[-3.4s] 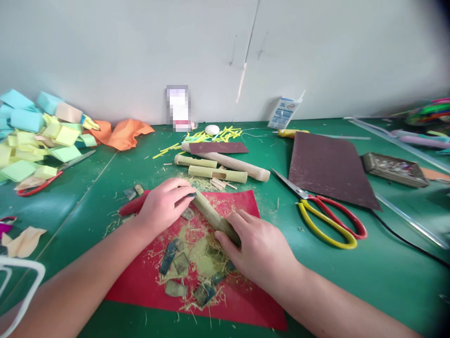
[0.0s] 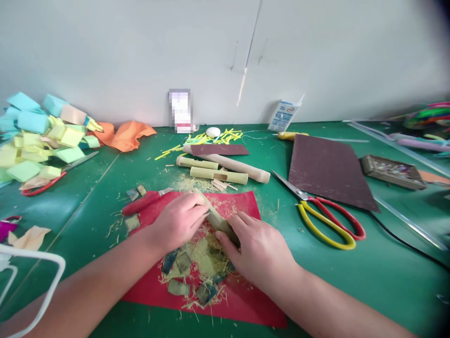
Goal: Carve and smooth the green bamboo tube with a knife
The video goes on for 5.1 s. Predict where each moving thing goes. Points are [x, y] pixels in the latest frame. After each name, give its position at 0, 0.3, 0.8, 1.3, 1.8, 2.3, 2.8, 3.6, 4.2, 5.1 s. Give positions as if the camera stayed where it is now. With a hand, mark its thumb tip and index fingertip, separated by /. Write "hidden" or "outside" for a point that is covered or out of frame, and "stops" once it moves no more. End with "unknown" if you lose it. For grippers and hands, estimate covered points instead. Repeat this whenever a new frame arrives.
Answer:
small dark sandpaper piece: [204, 212] [200, 215] [204, 210] [200, 205] [196, 201] [192, 196] [209, 212] [209, 210] [213, 221] [207, 208]
left hand: [202, 205]/[206, 205] [202, 205]/[205, 202] [203, 205]/[205, 205] [204, 205]/[205, 206] [205, 205]/[207, 207] [200, 197]/[204, 193] [206, 208]/[211, 206] [206, 205]/[208, 205] [209, 210]/[211, 210] [207, 205]/[209, 205]

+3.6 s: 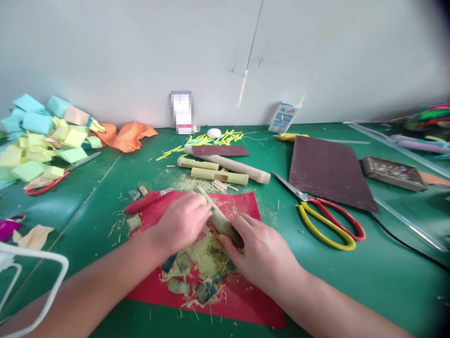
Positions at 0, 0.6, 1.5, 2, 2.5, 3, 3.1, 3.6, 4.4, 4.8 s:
small dark sandpaper piece: [210, 210] [214, 221] [208, 208] [206, 206] [197, 192] [207, 204] [201, 194] [201, 193] [201, 193] [206, 201]
left hand: [206, 205]/[209, 205] [209, 210]/[211, 210] [207, 205]/[209, 206] [207, 206]/[211, 204] [198, 197]/[202, 196] [206, 206]/[209, 204] [204, 203]/[209, 203] [205, 203]/[210, 202] stops
right hand: [227, 234]/[235, 239] [226, 235]/[234, 239] [227, 233]/[235, 238] [228, 234]/[231, 229] [230, 235]/[232, 236] [227, 234]/[229, 235] [228, 233]/[229, 235] [228, 231]/[230, 236] [228, 231]/[231, 237] [229, 232]/[234, 235]

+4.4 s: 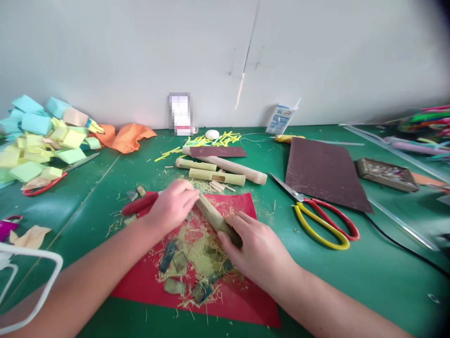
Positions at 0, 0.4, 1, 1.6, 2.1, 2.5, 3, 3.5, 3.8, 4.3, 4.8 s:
small dark sandpaper piece: [198, 194] [203, 202] [195, 197] [196, 191] [199, 193] [210, 214] [208, 207] [203, 201] [213, 225] [200, 199] [193, 191]

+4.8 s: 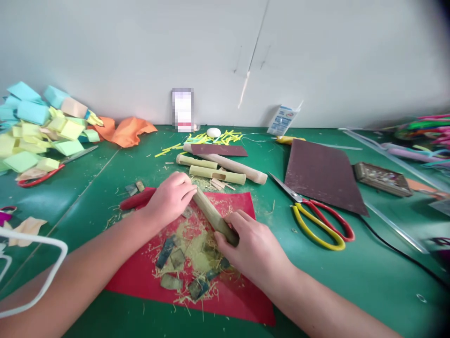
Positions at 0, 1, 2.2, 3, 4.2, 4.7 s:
small dark sandpaper piece: [194, 189] [213, 216] [193, 191] [190, 193] [202, 201] [202, 195]
left hand: [203, 202]/[203, 205] [206, 209]/[209, 211] [201, 200]/[200, 207] [192, 186]/[194, 196] [202, 202]/[207, 201] [206, 206]/[209, 206]
right hand: [222, 233]/[228, 235] [222, 234]/[226, 235] [222, 234]/[224, 234] [224, 233]/[228, 234] [223, 232]/[220, 227] [223, 233]/[220, 229]

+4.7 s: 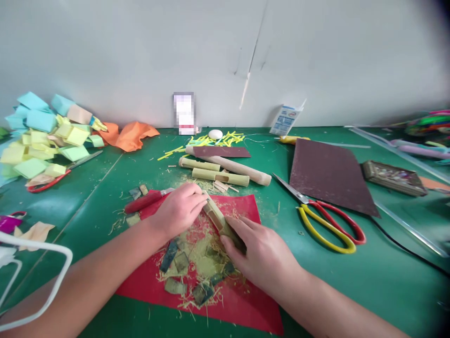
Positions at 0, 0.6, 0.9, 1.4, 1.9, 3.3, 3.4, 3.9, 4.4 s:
small dark sandpaper piece: [205, 198] [206, 201] [211, 210] [208, 204] [193, 192] [204, 195] [216, 211] stops
left hand: [210, 209]/[213, 209] [207, 204]/[211, 204] [208, 207]/[213, 207] [206, 206]/[211, 204] [197, 186]/[199, 190] [206, 204]/[211, 201] [208, 209]/[214, 206] [208, 211]/[216, 207] [213, 217]/[221, 214]
right hand: [227, 237]/[225, 232] [227, 238]/[227, 234] [228, 237]/[226, 235] [226, 235]/[225, 233] [227, 235]/[225, 232] [227, 234]/[227, 234] [226, 235]/[228, 236] [228, 235]/[233, 240] [228, 235]/[235, 241]

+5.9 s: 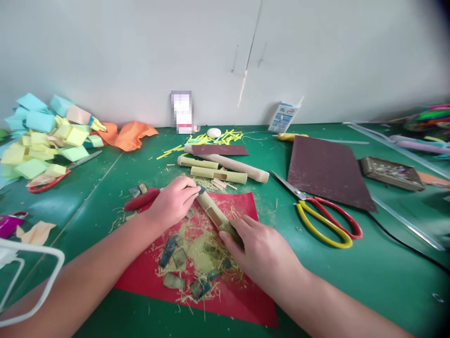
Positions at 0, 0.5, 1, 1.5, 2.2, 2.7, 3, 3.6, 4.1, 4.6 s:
small dark sandpaper piece: [200, 191] [203, 195] [204, 197] [187, 188] [190, 192] [201, 194] [203, 194] [206, 198] [199, 192] [200, 191]
left hand: [203, 203]/[209, 199] [203, 203]/[209, 199] [201, 201]/[208, 198] [191, 185]/[191, 176] [194, 191]/[200, 189] [203, 202]/[209, 199] stops
right hand: [225, 231]/[232, 238] [226, 231]/[233, 239] [226, 232]/[233, 239] [223, 243]/[228, 223] [228, 233]/[227, 227] [225, 234]/[227, 234] stops

